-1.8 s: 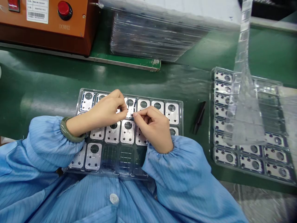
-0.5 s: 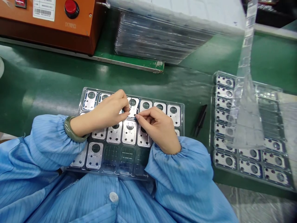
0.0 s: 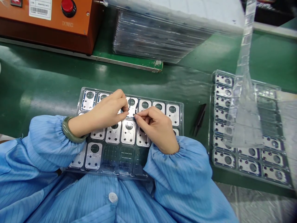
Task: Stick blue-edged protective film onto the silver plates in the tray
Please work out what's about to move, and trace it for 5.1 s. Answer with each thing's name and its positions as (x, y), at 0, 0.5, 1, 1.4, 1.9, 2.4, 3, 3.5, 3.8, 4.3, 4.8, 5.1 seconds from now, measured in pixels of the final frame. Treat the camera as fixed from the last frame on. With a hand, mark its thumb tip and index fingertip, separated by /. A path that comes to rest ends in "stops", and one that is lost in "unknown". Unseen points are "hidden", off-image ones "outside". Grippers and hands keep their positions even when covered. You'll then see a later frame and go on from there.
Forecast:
silver plate with round hole: (132, 107) (132, 107) (132, 106) (146, 97) (146, 98) (143, 99) (143, 100) (139, 103) (137, 104) (137, 106) (135, 107) (134, 106)
blue-edged protective film: (132, 108) (132, 109) (132, 108) (146, 99) (146, 98) (143, 99) (143, 100) (139, 103) (137, 104) (137, 106) (135, 107) (134, 106)
left hand: (126, 111)/(125, 112) (127, 115)/(125, 111) (126, 113)/(125, 111) (131, 105)/(132, 106) (141, 110)/(138, 106) (140, 108)/(133, 109) (137, 106)/(133, 113) (136, 100)/(132, 102) (133, 100)/(134, 102) (132, 99)/(136, 99) (131, 98)/(135, 102) (130, 96)/(132, 102)
right hand: (137, 116)/(138, 119) (135, 116)/(137, 118) (135, 115)/(137, 114) (146, 111)/(149, 109) (145, 111)/(149, 110) (143, 112)/(146, 110) (142, 114)/(145, 112) (140, 115)/(142, 114) (139, 115)/(141, 115) (139, 116)/(141, 115) (138, 117)/(140, 116) (145, 118)/(141, 116)

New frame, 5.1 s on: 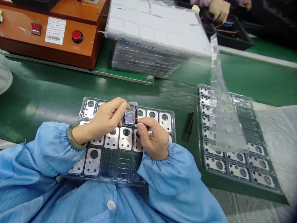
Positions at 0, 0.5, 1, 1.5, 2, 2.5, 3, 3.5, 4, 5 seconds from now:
silver plate with round hole: (130, 114) (129, 115) (130, 116) (128, 125) (128, 134) (128, 120) (127, 122) (128, 110) (126, 114) (100, 102)
blue-edged protective film: (130, 114) (129, 115) (130, 116) (128, 125) (128, 134) (128, 120) (127, 122) (129, 110) (126, 114) (99, 102)
left hand: (127, 105)/(129, 110) (126, 105)/(128, 111) (128, 105)/(129, 111) (131, 112)/(130, 120) (134, 122)/(127, 129) (133, 110)/(130, 115) (123, 113)/(126, 113) (126, 102)/(126, 105) (128, 107)/(126, 105) (96, 84)/(101, 89)
right hand: (139, 125)/(136, 123) (143, 126)/(139, 121) (136, 123)/(135, 128) (135, 124)/(136, 129) (137, 122)/(137, 130) (131, 123)/(132, 126) (131, 125)/(133, 127) (138, 120)/(137, 121) (143, 114)/(142, 113) (129, 108)/(132, 107)

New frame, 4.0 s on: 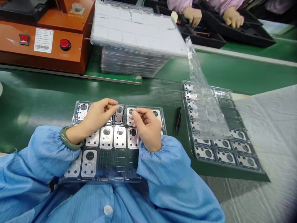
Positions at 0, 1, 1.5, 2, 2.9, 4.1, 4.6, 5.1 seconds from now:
silver plate with round hole: (119, 115) (95, 104) stops
blue-edged protective film: (119, 115) (91, 105) (91, 105) (91, 105) (91, 105) hidden hidden hidden
blue-edged protective film: hidden hidden outside outside outside (105, 101) (108, 97) (107, 98)
left hand: (119, 107)/(117, 105) (86, 88)/(92, 92) outside outside outside (96, 90)/(100, 81) (100, 105)/(99, 105) (103, 102)/(99, 105)
right hand: (133, 112)/(132, 112) (121, 108)/(124, 107) (98, 101)/(102, 101) (94, 101)/(99, 101) (94, 103)/(96, 104) (114, 107)/(114, 109) (111, 100)/(113, 103) (112, 101)/(112, 104)

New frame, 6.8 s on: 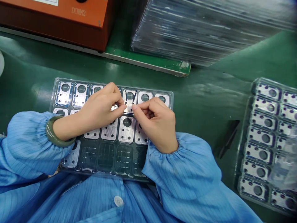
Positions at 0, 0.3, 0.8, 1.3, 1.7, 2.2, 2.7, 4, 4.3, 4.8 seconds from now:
silver plate with round hole: (129, 102) (129, 102) (129, 102) (129, 102) (129, 102) (131, 98) (149, 88) (134, 102) (131, 104) (128, 106)
blue-edged protective film: (129, 102) (130, 102) (129, 102) (130, 102) (129, 102) (131, 100) (148, 93) (134, 102) (131, 104) (128, 106)
left hand: (123, 105)/(119, 108) (123, 105)/(120, 108) (123, 107)/(120, 107) (122, 108)/(120, 107) (122, 108)/(120, 107) (125, 106)/(123, 105) (126, 108)/(131, 99) (127, 104)/(123, 107) (123, 99)/(124, 102) (121, 97)/(126, 100)
right hand: (135, 107)/(136, 113) (134, 107)/(135, 113) (135, 107)/(134, 111) (136, 110)/(134, 111) (135, 109)/(134, 110) (137, 108)/(138, 103) (149, 108)/(151, 102) (137, 118)/(139, 113) (136, 119)/(138, 114) (134, 120)/(136, 118)

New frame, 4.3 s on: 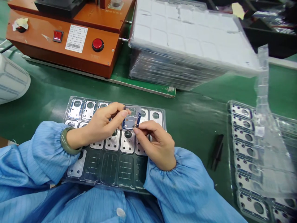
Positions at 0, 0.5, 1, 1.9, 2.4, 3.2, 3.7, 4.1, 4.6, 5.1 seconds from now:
silver plate with round hole: (132, 118) (129, 120) (127, 121) (127, 121) (128, 124) (133, 143) (131, 142) (130, 133) (131, 134) (135, 128)
blue-edged protective film: (132, 118) (129, 120) (127, 121) (127, 121) (128, 124) (133, 143) (131, 142) (130, 133) (131, 134) (135, 128)
left hand: (126, 114)/(126, 117) (124, 113)/(128, 115) (124, 113)/(128, 117) (125, 111)/(128, 114) (128, 116)/(129, 117) (132, 131)/(128, 137) (131, 133)/(126, 139) (129, 124)/(128, 126) (123, 126)/(125, 128) (128, 125)/(133, 120)
right hand: (135, 131)/(137, 127) (134, 132)/(135, 130) (133, 133)/(133, 131) (138, 131)/(136, 127) (134, 132)/(134, 137) (136, 128)/(137, 137) (134, 128)/(136, 137) (127, 133)/(133, 140) (127, 134)/(131, 140) (132, 128)/(137, 136)

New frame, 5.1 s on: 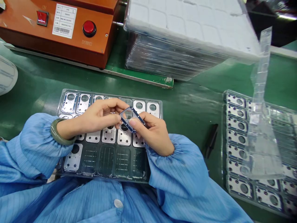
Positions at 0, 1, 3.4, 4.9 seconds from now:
silver plate with round hole: (132, 120) (126, 106) (124, 106) (124, 106)
blue-edged protective film: (132, 120) (126, 106) (124, 106) (124, 106)
white roll of protective films: (7, 76) (7, 76) outside outside
left hand: (125, 117)/(130, 112) (120, 98)/(122, 97) outside outside
right hand: (128, 120)/(134, 128) (141, 113)/(137, 113) (132, 107)/(132, 106) (131, 108)/(132, 106)

